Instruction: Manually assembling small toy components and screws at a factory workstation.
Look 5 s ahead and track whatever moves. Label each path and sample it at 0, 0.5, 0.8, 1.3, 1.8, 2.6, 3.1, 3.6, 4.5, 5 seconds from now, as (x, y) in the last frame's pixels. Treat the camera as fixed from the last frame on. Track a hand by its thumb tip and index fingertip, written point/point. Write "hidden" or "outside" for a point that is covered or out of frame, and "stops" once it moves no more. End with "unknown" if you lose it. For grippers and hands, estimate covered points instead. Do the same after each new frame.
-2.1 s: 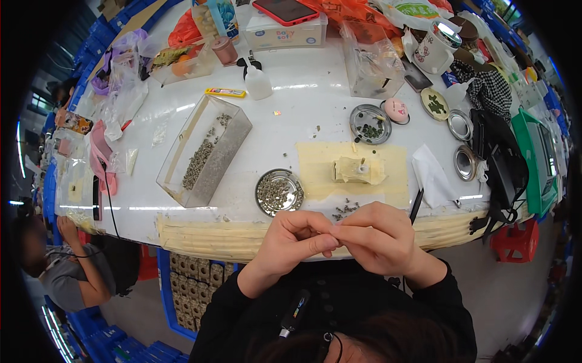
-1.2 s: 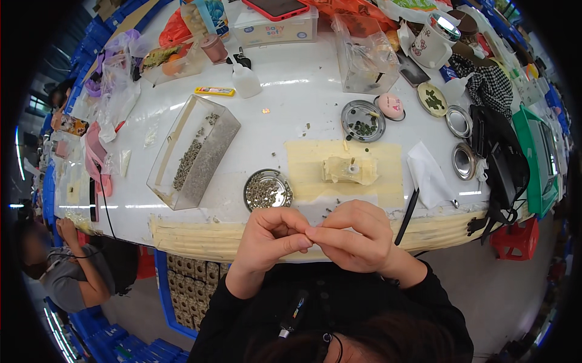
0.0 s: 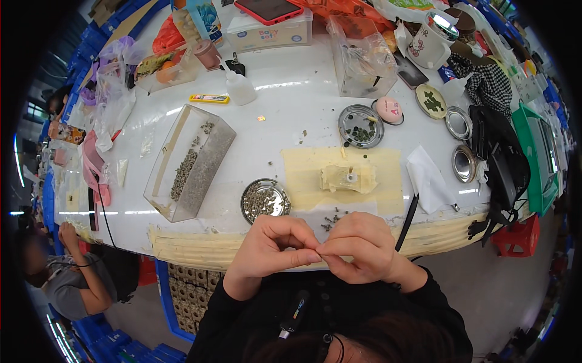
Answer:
small metal part: (317, 251) (318, 247) (318, 244) (320, 244) (322, 233) (317, 228) (321, 233) (334, 225) (357, 211) (335, 203)
left hand: (313, 257)/(315, 248) (312, 252)/(316, 244) (311, 249)/(315, 239) (316, 251)/(315, 239) (312, 234)/(320, 221) (309, 228)/(316, 220) (314, 233)/(321, 226) (309, 232)/(317, 228) (281, 220)/(281, 209) (293, 223)/(293, 214)
right hand: (324, 250)/(325, 248) (322, 249)/(324, 243) (325, 243)/(327, 242) (324, 243)/(330, 239) (330, 235)/(333, 230) (325, 230)/(327, 225) (325, 231)/(326, 226) (324, 232)/(319, 224) (356, 212)/(359, 209) (341, 210)/(350, 211)

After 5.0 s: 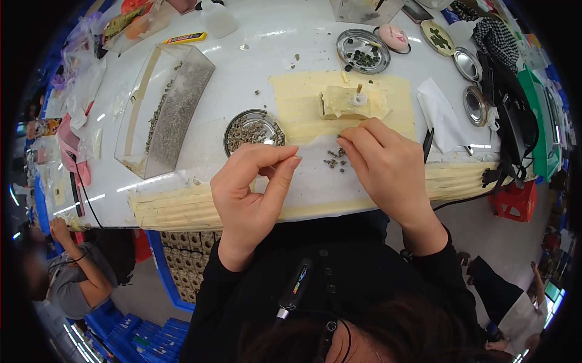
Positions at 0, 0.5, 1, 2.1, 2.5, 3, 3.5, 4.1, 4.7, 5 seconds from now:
small metal part: hidden hidden hidden hidden (347, 162) (344, 171) (338, 158) (336, 165) stops
left hand: (290, 162)/(289, 150) (312, 173)/(312, 156) (325, 170)/(327, 151) (355, 162)/(359, 146) (332, 170)/(340, 155) (328, 175)/(331, 165) (329, 166)/(326, 154) (329, 172)/(327, 163) stops
right hand: (347, 144)/(358, 145) (343, 140)/(355, 142) (346, 142)/(352, 139) (385, 155)/(386, 144) (356, 164)/(356, 136) (353, 174)/(351, 133) (350, 158)/(356, 134) (345, 165)/(350, 146) stops

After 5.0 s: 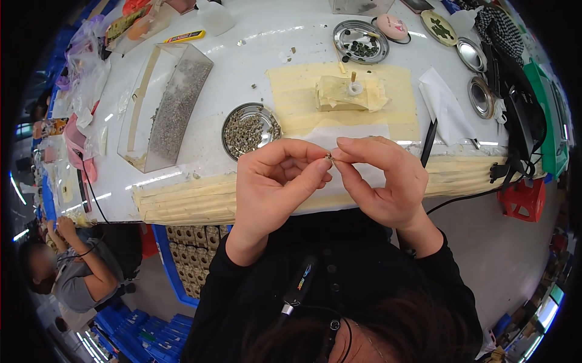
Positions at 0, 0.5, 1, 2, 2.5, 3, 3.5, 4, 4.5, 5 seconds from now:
small metal part: (329, 156) (332, 157) (333, 155) (341, 154) (339, 156) (343, 158) (340, 157) (337, 153) stops
left hand: (323, 164)/(324, 153) (327, 166)/(330, 154) (325, 164)/(329, 154) (332, 165)/(331, 152) (326, 167)/(330, 154) (334, 167)/(334, 150) (326, 164)/(327, 154) (328, 162)/(327, 149) (332, 166)/(329, 152) (325, 158)/(324, 147)
right hand: (341, 158)/(342, 139) (342, 160)/(343, 152) (343, 156)/(345, 150) (348, 155)/(352, 148) (347, 155)/(350, 149) (344, 162)/(346, 154) (344, 159)/(348, 150) (342, 155)/(343, 142) stops

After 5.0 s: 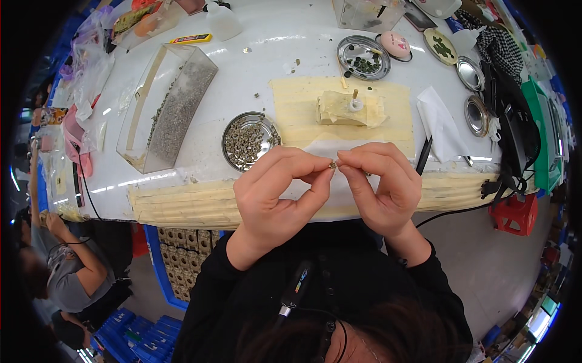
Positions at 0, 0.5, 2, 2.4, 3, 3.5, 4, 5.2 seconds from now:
small metal part: (334, 164) (335, 165) (314, 155) (317, 152) (331, 154) (326, 162) (323, 160) hidden
translucent plastic glue bottle: (223, 21) (223, 21) (223, 21) (223, 21) (232, 18) (446, 78) (438, 127) (438, 125)
left hand: (323, 170)/(322, 161) (325, 169)/(324, 159) (306, 159)/(305, 153) (310, 158)/(307, 152) (322, 157)/(322, 153) (319, 165)/(319, 159) (315, 164)/(315, 158) unknown
right hand: (342, 166)/(343, 154) (343, 165)/(342, 155) (436, 89)/(441, 82) (424, 16)/(424, 12) (227, 33)/(234, 15) (429, 98)/(426, 68) (434, 137)/(441, 116) (441, 136)/(442, 111)

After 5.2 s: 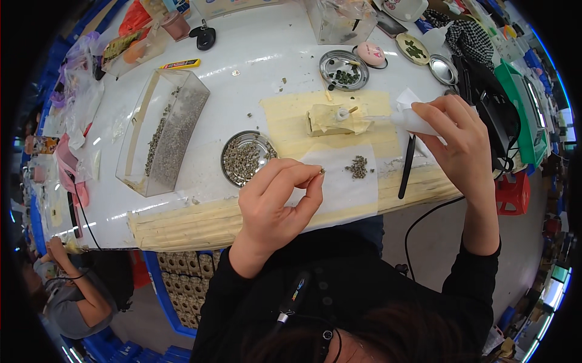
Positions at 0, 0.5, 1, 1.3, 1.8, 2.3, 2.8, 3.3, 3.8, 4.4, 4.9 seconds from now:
small metal part: hidden (323, 170) (322, 169) (322, 169) (314, 160) (324, 160) (323, 152) (330, 154) stops
translucent plastic glue bottle: (418, 121) (415, 118) (417, 121) (412, 92) (270, 33) (267, 37) stops
thin wooden glue applicator: (351, 111) (351, 111) (351, 111) (351, 111) (351, 111) (351, 111) (352, 107) (362, 142) (360, 141) (359, 143) (356, 144)
right hand: (423, 131)/(420, 108) (415, 129)/(415, 107) (416, 131)/(419, 111) (405, 103)/(407, 86) (269, 38)/(275, 21) (378, 112)/(379, 103) (358, 113)/(361, 105) (376, 134)/(371, 133) (376, 131)/(369, 131) (373, 135)/(367, 134) (371, 137)/(365, 136)

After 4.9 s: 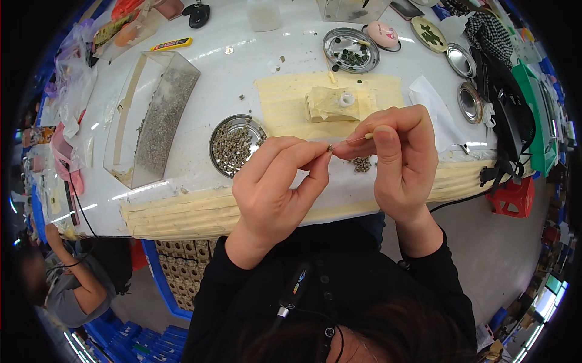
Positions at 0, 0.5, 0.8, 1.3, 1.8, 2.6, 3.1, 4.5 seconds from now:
thin wooden glue applicator: (361, 138) (361, 138) (361, 138) (357, 142) (359, 140) (354, 89) hidden hidden

